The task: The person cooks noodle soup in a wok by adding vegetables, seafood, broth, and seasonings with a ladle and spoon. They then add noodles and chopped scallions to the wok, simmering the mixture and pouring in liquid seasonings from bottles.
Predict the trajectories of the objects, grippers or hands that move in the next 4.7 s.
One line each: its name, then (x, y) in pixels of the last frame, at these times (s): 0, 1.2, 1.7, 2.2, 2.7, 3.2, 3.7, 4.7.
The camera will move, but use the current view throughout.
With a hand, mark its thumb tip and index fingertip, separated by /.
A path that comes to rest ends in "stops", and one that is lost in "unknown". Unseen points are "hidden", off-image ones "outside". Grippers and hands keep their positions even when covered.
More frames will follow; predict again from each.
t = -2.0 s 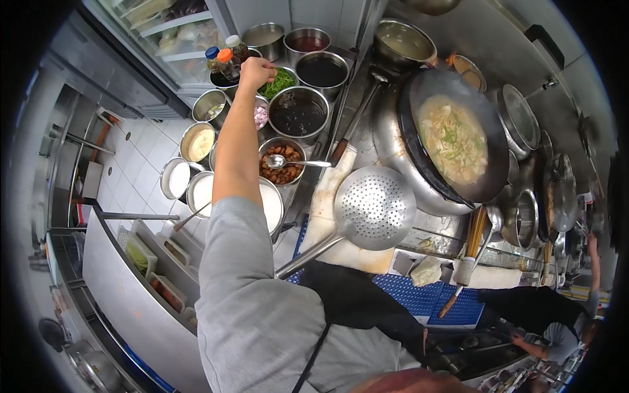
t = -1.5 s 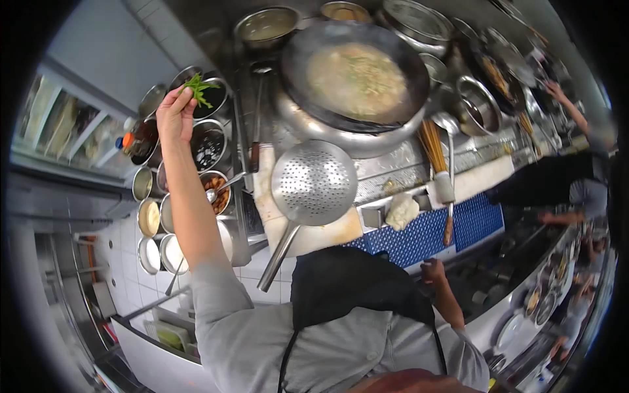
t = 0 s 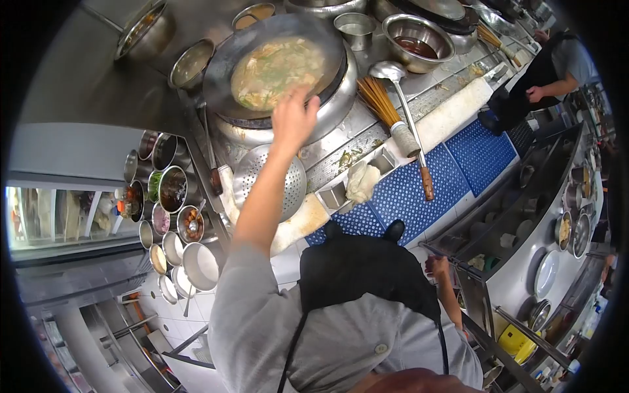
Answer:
orange-capped seasoning bottle: (128, 195) (128, 195) (128, 195) (128, 202) (98, 211) (239, 74) (253, 79) (115, 203)
left hand: (313, 94)/(306, 83) (318, 100)/(306, 104) (169, 184)/(168, 182) (135, 199)/(126, 212) (104, 199)/(93, 215) (233, 96)/(226, 68) (244, 102)/(249, 76) (122, 198)/(108, 208)
right hand: (429, 256)/(428, 258) (437, 236)/(437, 241) (429, 221)/(431, 221) (424, 240)/(426, 238) (409, 227)/(412, 229) (418, 221)/(420, 226) (433, 234)/(436, 236) (397, 218)/(399, 220)

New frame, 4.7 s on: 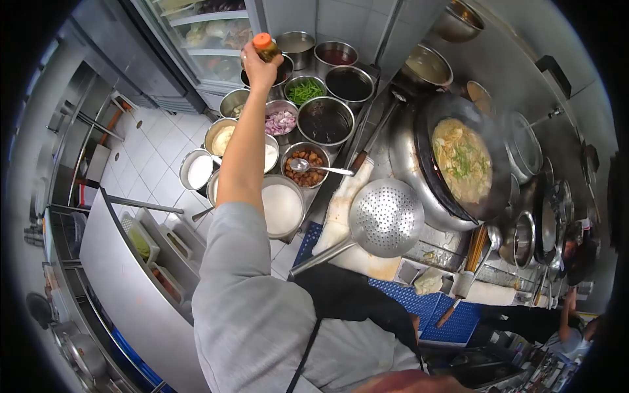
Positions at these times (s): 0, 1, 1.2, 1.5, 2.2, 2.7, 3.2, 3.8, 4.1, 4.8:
orange-capped seasoning bottle: (266, 49) (272, 63) stops
blue-capped seasoning bottle: hidden (231, 45) (309, 24) (480, 158) (478, 172) (424, 118) (231, 56) (256, 63) stops
left hand: (282, 57)/(258, 43) (251, 47)/(221, 43) (331, 54)/(305, 21) (466, 170)/(472, 142) (467, 175)/(474, 162) (424, 149)/(412, 95) (249, 54)/(218, 48) (284, 62)/(248, 48) (428, 274)/(443, 261) (359, 296)/(361, 287)
right hand: (403, 314)/(402, 316) (402, 319)/(398, 322) (400, 319)/(398, 322) (408, 320)/(404, 324) (418, 329)/(416, 330) (387, 334)/(388, 335) (382, 342)/(380, 345) (375, 346)/(370, 348) (386, 342)/(378, 348) (418, 392)/(420, 392)

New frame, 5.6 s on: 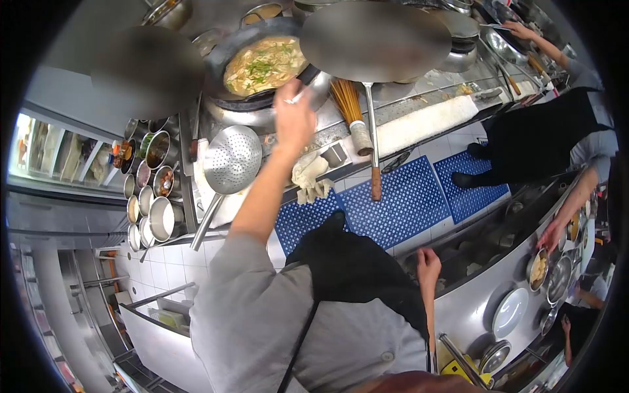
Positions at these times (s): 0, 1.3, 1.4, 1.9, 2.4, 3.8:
left hand: (308, 110)/(308, 94) (281, 87)/(272, 94) (281, 88)/(273, 94) (281, 89)/(272, 93) (278, 87)/(273, 89) (276, 92)/(271, 93)
right hand: (419, 251)/(421, 251) (378, 167)/(372, 172) (371, 167)/(366, 168) (354, 160)/(354, 160) (355, 160)/(358, 161) (353, 167)/(355, 173)

